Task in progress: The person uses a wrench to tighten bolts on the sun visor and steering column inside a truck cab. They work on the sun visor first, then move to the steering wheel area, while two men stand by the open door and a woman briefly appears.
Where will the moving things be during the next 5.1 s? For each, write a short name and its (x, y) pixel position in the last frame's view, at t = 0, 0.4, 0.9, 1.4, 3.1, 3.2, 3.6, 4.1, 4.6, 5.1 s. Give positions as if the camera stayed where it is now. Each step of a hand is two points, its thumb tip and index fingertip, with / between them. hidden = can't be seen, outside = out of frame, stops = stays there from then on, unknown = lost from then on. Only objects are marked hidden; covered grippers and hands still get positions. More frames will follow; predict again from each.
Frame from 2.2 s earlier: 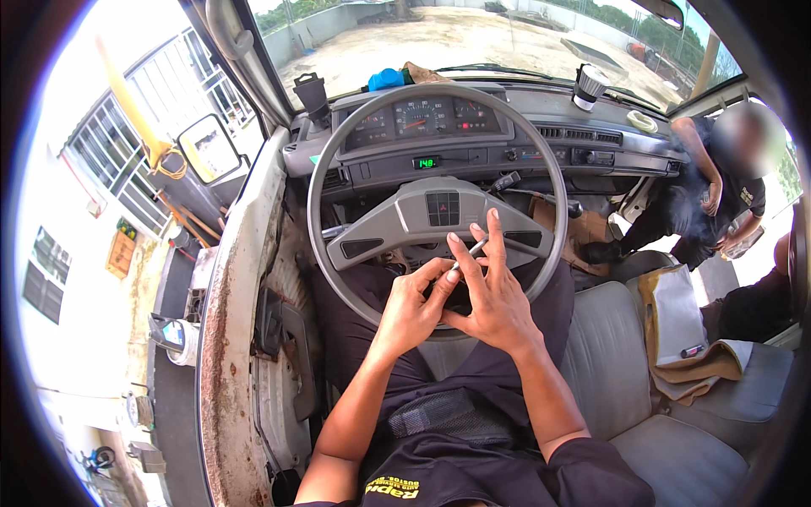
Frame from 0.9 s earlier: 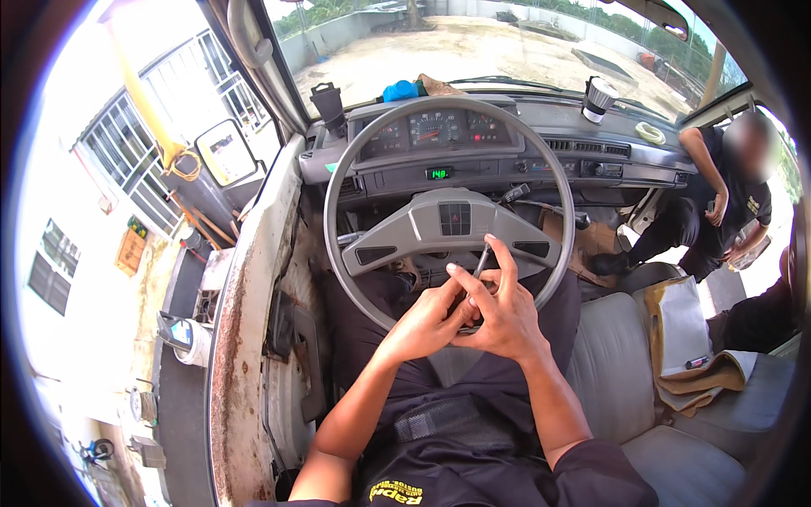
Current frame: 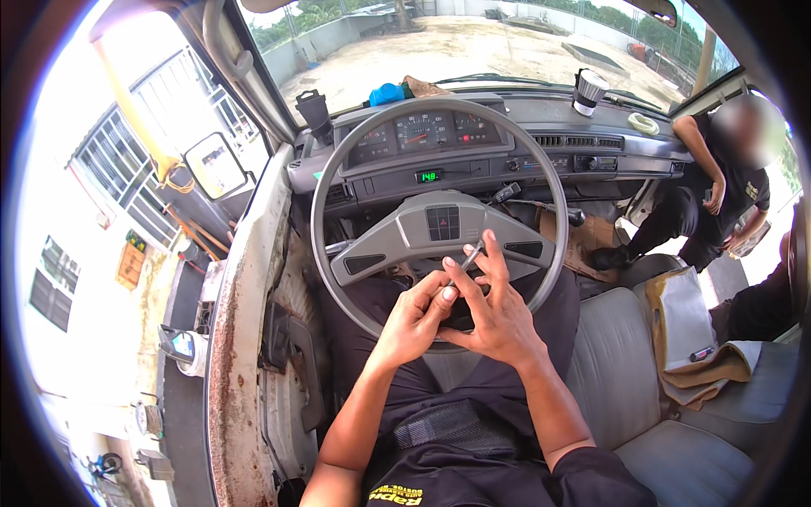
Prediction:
left hand: (454, 288)/(458, 285) (458, 291)/(456, 296) (462, 295)/(465, 296) (471, 306)/(469, 292) (468, 303)/(472, 291) (468, 302)/(472, 290) (468, 301)/(469, 296) (471, 304)/(469, 293) (459, 292)/(460, 289) (452, 280)/(452, 287)
right hand: (437, 329)/(444, 262) (439, 336)/(446, 263) (442, 323)/(455, 248) (444, 328)/(443, 278) (444, 318)/(468, 253) (444, 319)/(469, 252) (442, 319)/(456, 252) (449, 326)/(445, 266) (449, 323)/(441, 264) (443, 321)/(445, 255)

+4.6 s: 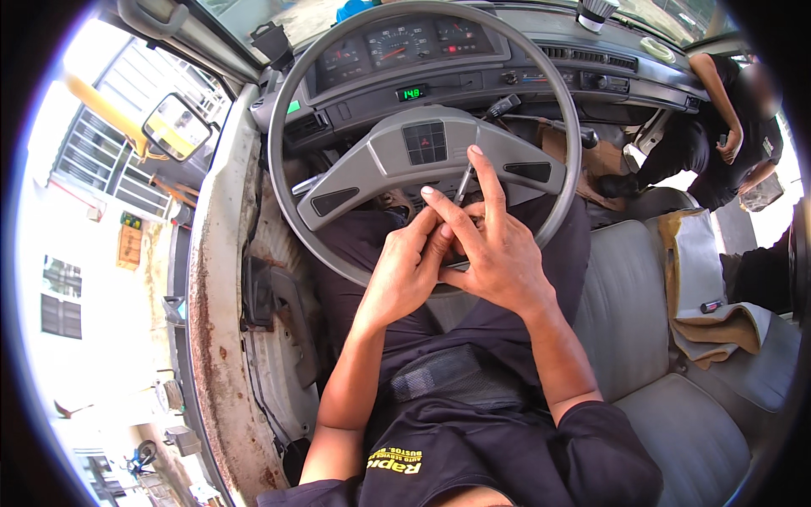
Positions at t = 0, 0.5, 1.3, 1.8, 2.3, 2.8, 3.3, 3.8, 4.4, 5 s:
left hand: (451, 225)/(452, 221) (441, 212)/(442, 219) (460, 232)/(460, 225) (449, 219)/(452, 226) (448, 214)/(443, 217) (454, 219)/(445, 222) (453, 221)/(443, 221) (453, 219)/(445, 220) (457, 224)/(447, 221) (456, 225)/(447, 222)
right hand: (442, 260)/(425, 193) (435, 259)/(429, 182) (443, 263)/(426, 191) (443, 245)/(440, 160) (426, 52)/(445, 48) (425, 54)/(435, 47) (427, 55)/(433, 46) (430, 55)/(435, 44) (426, 54)/(435, 44) (419, 55)/(431, 43)

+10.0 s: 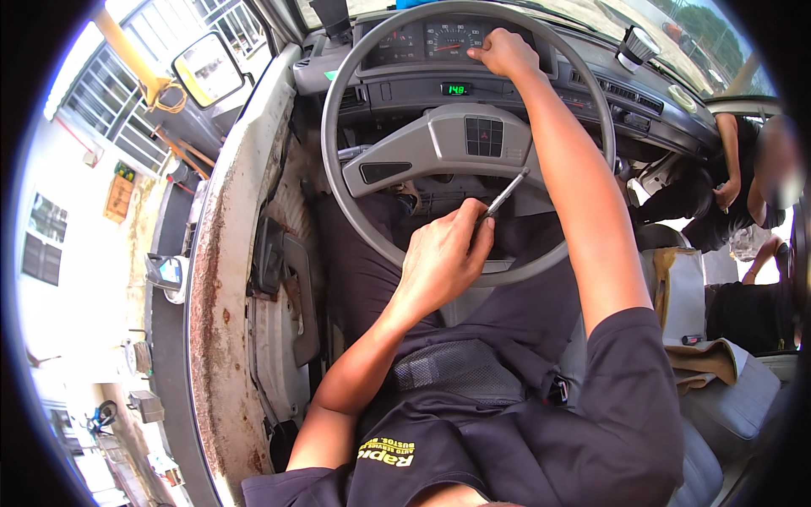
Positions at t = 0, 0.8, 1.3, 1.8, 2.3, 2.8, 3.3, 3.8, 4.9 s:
slim metal wrench tool: (507, 193) (513, 197) (512, 196) (514, 197) (512, 195) (509, 194) (511, 199) (514, 200) (491, 180)
left hand: (494, 225)/(484, 217) (498, 226)/(486, 220) (496, 228)/(486, 220) (497, 227)/(487, 218) (498, 227)/(488, 220) (495, 227)/(485, 221) (494, 229)/(484, 224) (494, 229)/(483, 227) (484, 210)/(476, 193)
right hand: (470, 55)/(490, 50) (469, 53)/(488, 53) (474, 55)/(488, 51) (478, 55)/(485, 46) (480, 54)/(489, 50) (479, 56)/(485, 47) (477, 54)/(483, 48) (481, 56)/(482, 48) outside/(289, 497)

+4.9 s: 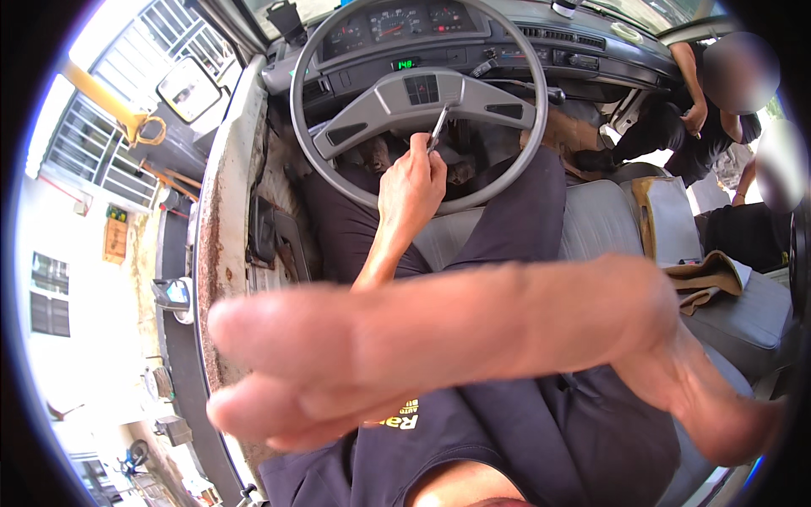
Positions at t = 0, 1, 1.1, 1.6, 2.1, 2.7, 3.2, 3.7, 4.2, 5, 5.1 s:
slim metal wrench tool: (438, 128) (435, 124) (444, 121) (434, 157) (437, 160) (415, 162) (417, 154) (413, 141) stops
left hand: (438, 154)/(428, 142) (434, 152)/(425, 136) (424, 155)/(418, 137) (415, 174)/(412, 166) (429, 195)/(434, 148) (417, 194)/(424, 172) (424, 185)/(431, 168) (444, 176)/(433, 155) (421, 179)/(432, 150) (429, 178)/(434, 158) (431, 180)/(435, 153)
right hand: (338, 292)/(261, 368) outside/(332, 504) (420, 399)/(350, 311) (448, 189)/(455, 183) (449, 203)/(450, 195) (437, 209)/(442, 196) (435, 206)/(443, 195) (430, 202)/(444, 196) (441, 200)/(440, 192) (432, 202)/(446, 197) (435, 203)/(448, 199)

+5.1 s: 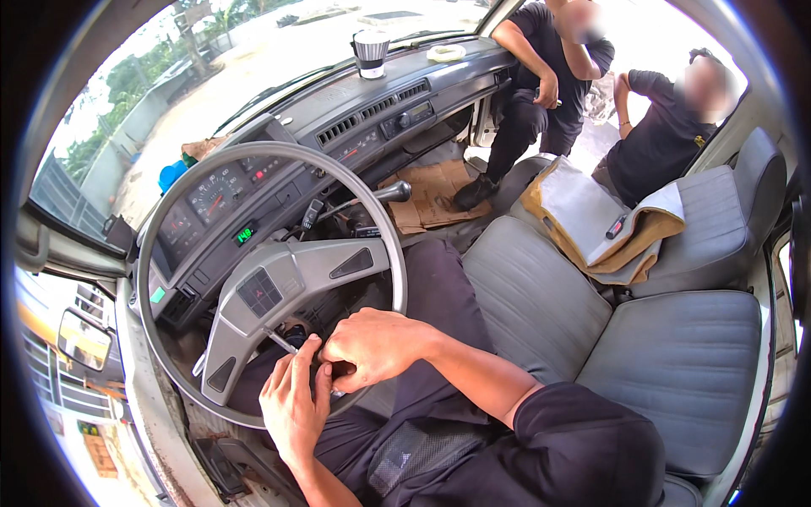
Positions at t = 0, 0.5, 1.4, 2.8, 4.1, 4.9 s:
slim metal wrench tool: (284, 342) (287, 340) (289, 335) (302, 345) (286, 345) (295, 341)
left hand: (323, 364)/(311, 338) (322, 358)/(312, 340) (321, 352)/(306, 330) (335, 359)/(321, 352) (339, 372)/(304, 344) (340, 359)/(319, 359)
right hand: (341, 382)/(351, 366) (339, 377)/(351, 361) (340, 373)/(352, 361) (352, 367)/(355, 349) (352, 371)/(349, 356) (353, 373)/(351, 349)

